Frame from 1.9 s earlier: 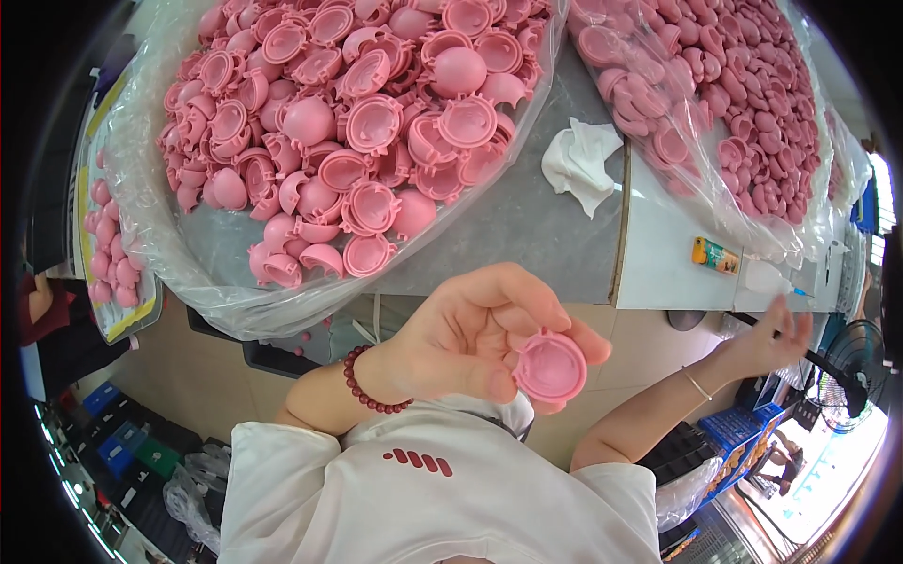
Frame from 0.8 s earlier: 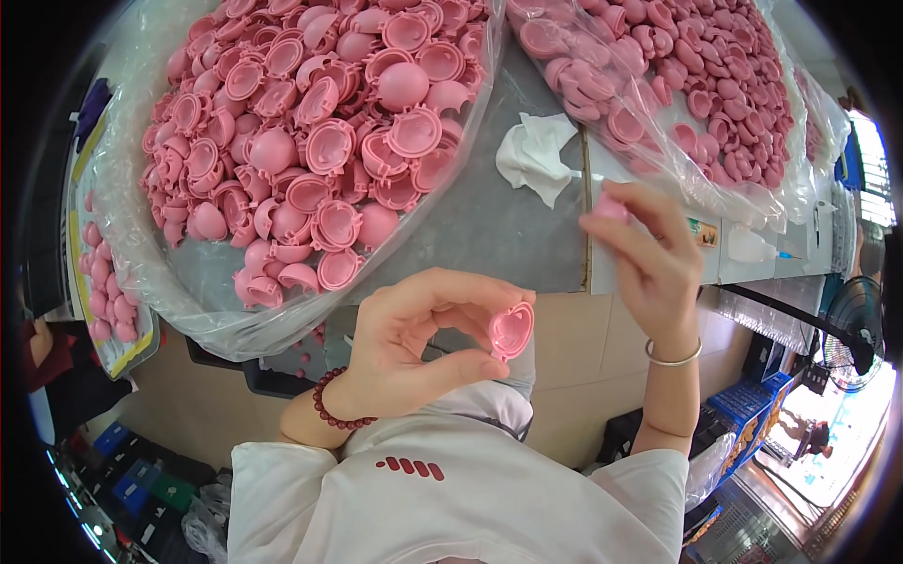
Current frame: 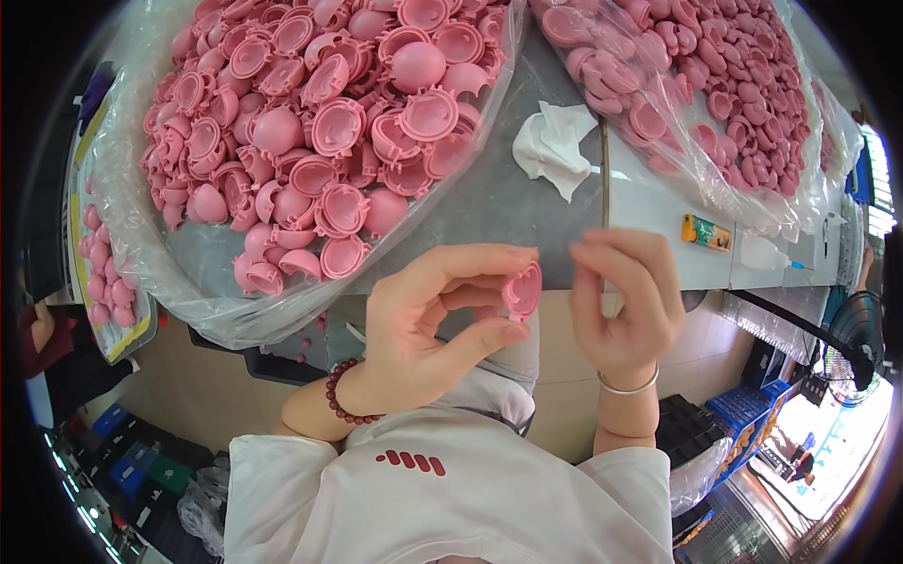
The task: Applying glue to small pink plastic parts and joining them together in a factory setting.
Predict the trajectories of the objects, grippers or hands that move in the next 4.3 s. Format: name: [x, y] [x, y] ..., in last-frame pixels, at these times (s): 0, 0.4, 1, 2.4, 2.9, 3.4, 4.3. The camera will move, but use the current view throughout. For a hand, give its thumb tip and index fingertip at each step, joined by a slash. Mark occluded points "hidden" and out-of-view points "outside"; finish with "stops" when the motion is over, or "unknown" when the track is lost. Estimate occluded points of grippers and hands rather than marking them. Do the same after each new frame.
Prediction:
pink plastic half shell: [522, 292] [507, 297] [478, 295] [529, 333] [524, 344] [484, 357] [84, 288]
pink plastic domed cap: hidden hidden hidden [550, 332] [547, 341] [493, 365] [86, 286]
glue bottle with blue nozzle: [763, 254] [763, 254] [763, 254] [763, 254] [763, 254] [763, 254] [673, 256]
left hand: [513, 329]/[509, 255] [493, 346]/[493, 256] [460, 350]/[457, 249] [521, 364]/[535, 295] [529, 388]/[540, 312] [460, 427]/[506, 303] [94, 277]/[74, 268]
right hand: [589, 272]/[588, 260] [439, 364]/[428, 338] [502, 406]/[485, 391] [541, 336]/[564, 313] [588, 353]/[622, 354] [765, 245]/[774, 240] [672, 264]/[650, 210]

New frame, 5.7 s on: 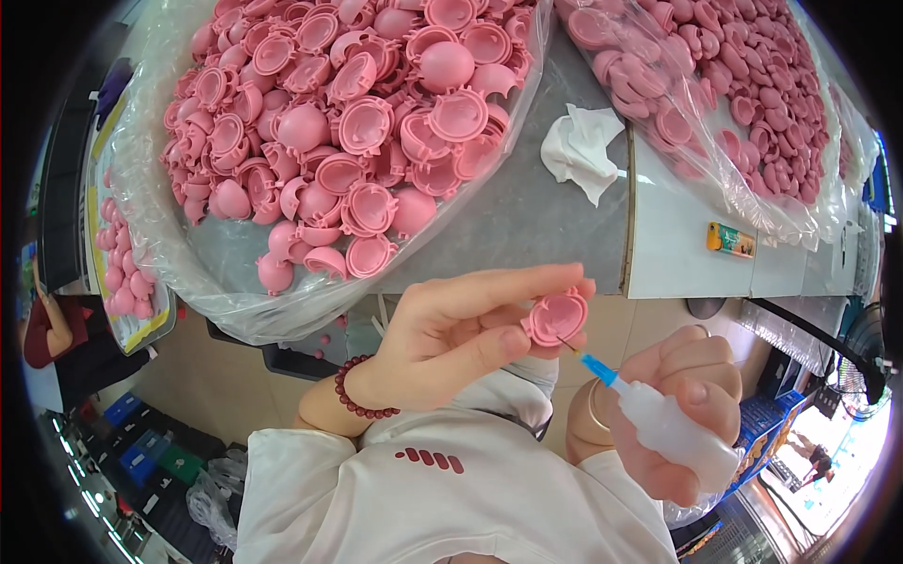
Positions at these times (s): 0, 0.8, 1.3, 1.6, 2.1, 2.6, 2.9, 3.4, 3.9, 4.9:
pink plastic half shell: [556, 319] [554, 330] [542, 343] [544, 328] [552, 347] [541, 342] [533, 327] [542, 323] [556, 327] [538, 352]
pink plastic domed cap: hidden hidden hidden hidden hidden [726, 143] [670, 218] [647, 236] [578, 324] [559, 348]
glue bottle with blue nozzle: [669, 429] [654, 419] [667, 415] [772, 355] [789, 266] stops
left hand: [534, 343]/[564, 268] [534, 369]/[554, 283] [519, 368]/[537, 311] [517, 360]/[542, 297] [516, 369]/[551, 284] [520, 383]/[540, 297] [512, 370]/[529, 284] [522, 363]/[537, 278] [538, 354]/[552, 292] [544, 397]/[558, 321]
right hand: [665, 529]/[697, 382] [650, 520]/[675, 364] [663, 512]/[691, 353] [782, 409]/[809, 340] [795, 274]/[816, 292] [727, 147]/[731, 120] [676, 230]/[687, 207] [667, 262]/[681, 215] [578, 332]/[596, 298] [560, 351]/[591, 345]

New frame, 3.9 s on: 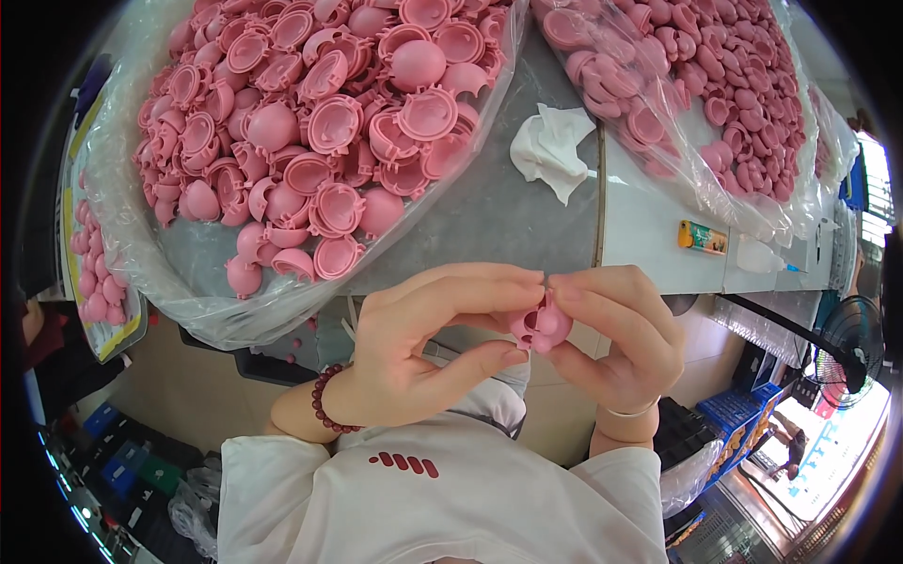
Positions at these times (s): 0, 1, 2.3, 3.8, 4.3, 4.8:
pink plastic half shell: [528, 326] [510, 351] [149, 339] [446, 277] [460, 280] [413, 315]
pink plastic domed cap: [550, 323] [531, 347] [154, 337] [451, 275] [465, 280] [418, 313]
glue bottle with blue nozzle: [758, 257] [758, 257] [652, 238] [522, 269] [587, 355] [640, 246]
crumpled white tissue: [552, 148] [552, 148] [552, 148] [489, 205] [477, 254] [553, 197]
left hand: [510, 353]/[523, 291] [517, 396]/[530, 320] [154, 340]/[141, 290] [466, 312]/[434, 252] [469, 297]/[451, 254] [441, 357]/[389, 271]
right hand: [550, 330]/[568, 296] [532, 350]/[563, 343] [652, 250]/[637, 210] [500, 285]/[521, 226] [576, 384]/[551, 309] [636, 256]/[610, 207]

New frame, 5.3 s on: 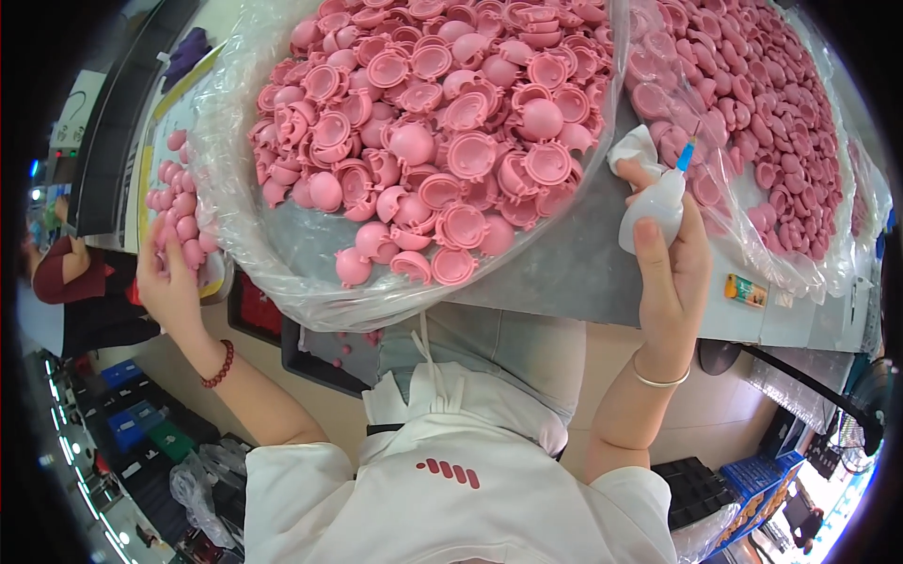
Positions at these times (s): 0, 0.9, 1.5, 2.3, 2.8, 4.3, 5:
pink plastic half shell: [353, 265] [333, 242] [554, 336] [592, 334] [594, 331] [583, 343] [589, 361]
glue bottle with blue nozzle: [653, 209] [732, 333] [649, 344] [740, 373] [687, 400] [791, 306] [791, 306]
left hand: [173, 232]/[165, 218] [349, 260]/[327, 228] [542, 359]/[569, 373] [569, 378]/[586, 291] [576, 370]/[577, 292] [551, 372]/[584, 311] [555, 385]/[575, 315]
right hand: [645, 220]/[643, 189] [736, 356]/[721, 304] [658, 367]/[611, 328] [739, 450]/[747, 332] [655, 493]/[663, 372] [801, 323]/[816, 328] [745, 171]/[745, 147]

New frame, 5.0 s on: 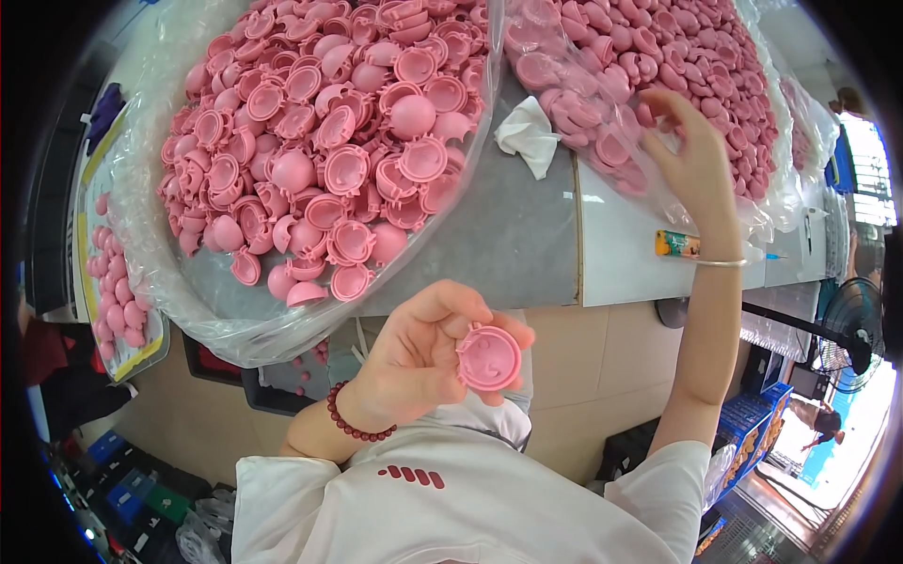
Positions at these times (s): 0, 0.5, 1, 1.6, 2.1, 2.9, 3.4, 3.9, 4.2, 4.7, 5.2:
pink plastic half shell: [488, 358] [486, 339] [511, 339] [499, 341] [496, 366] [324, 395] hidden hidden hidden hidden hidden
pink plastic domed cap: [648, 116] [575, 251] [531, 332] [516, 337] [504, 369] [332, 395] hidden hidden hidden hidden hidden
pink plastic half shell: [246, 266] [246, 266] [246, 266] [246, 266] [246, 266] [246, 266] [246, 266] [285, 399] [501, 308] [493, 318] [500, 323]
glue bottle with blue nozzle: [752, 255] [752, 255] [752, 255] [752, 255] [752, 255] [630, 236] [628, 241] [658, 300] [586, 327] [653, 325] [605, 400]
left hand: [460, 387]/[473, 310] [471, 384]/[459, 302] [503, 362]/[502, 313] [512, 386]/[510, 305] [498, 417]/[519, 344] [320, 462]/[369, 359] [155, 264]/[140, 248] [283, 417]/[289, 395] [493, 352]/[486, 317] [480, 362]/[489, 292] [487, 366]/[485, 283]
right hand: [657, 119]/[654, 94] [597, 272]/[588, 228] [512, 365]/[537, 303] [551, 356]/[600, 333] [741, 247]/[752, 247] [631, 234]/[622, 210] [628, 241]/[621, 213] [681, 321]/[640, 276] [607, 351]/[561, 298] [679, 367]/[661, 275] [586, 489]/[592, 351]

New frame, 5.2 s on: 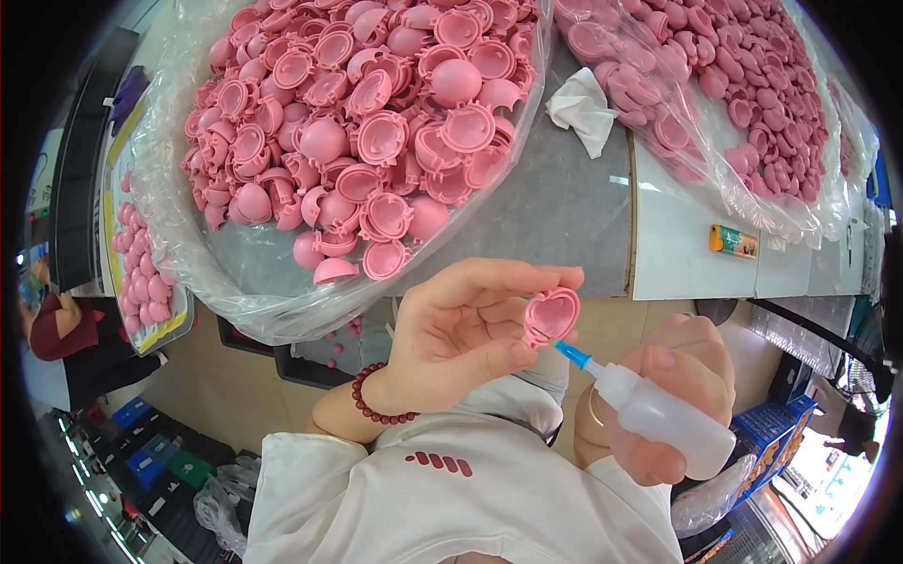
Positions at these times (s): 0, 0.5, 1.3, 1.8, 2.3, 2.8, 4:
pink plastic half shell: [552, 316] [550, 318] [541, 311] [530, 331] [538, 352] [536, 337] [560, 340]
pink plastic domed cap: hidden hidden hidden hidden hidden [749, 120] [580, 334]
glue bottle with blue nozzle: [660, 417] [657, 403] [726, 378] [773, 257] stops
left hand: [534, 362]/[538, 270] [532, 368]/[538, 280] [529, 343]/[536, 291] [502, 337]/[511, 282] [487, 386]/[530, 297] [508, 362]/[537, 279] [547, 368]/[559, 305]
right hand: [623, 508]/[650, 358] [652, 504]/[659, 330] [730, 455]/[770, 342] [795, 264]/[819, 283] [727, 103]/[724, 73] [744, 132]/[750, 108] [565, 350]/[597, 323]

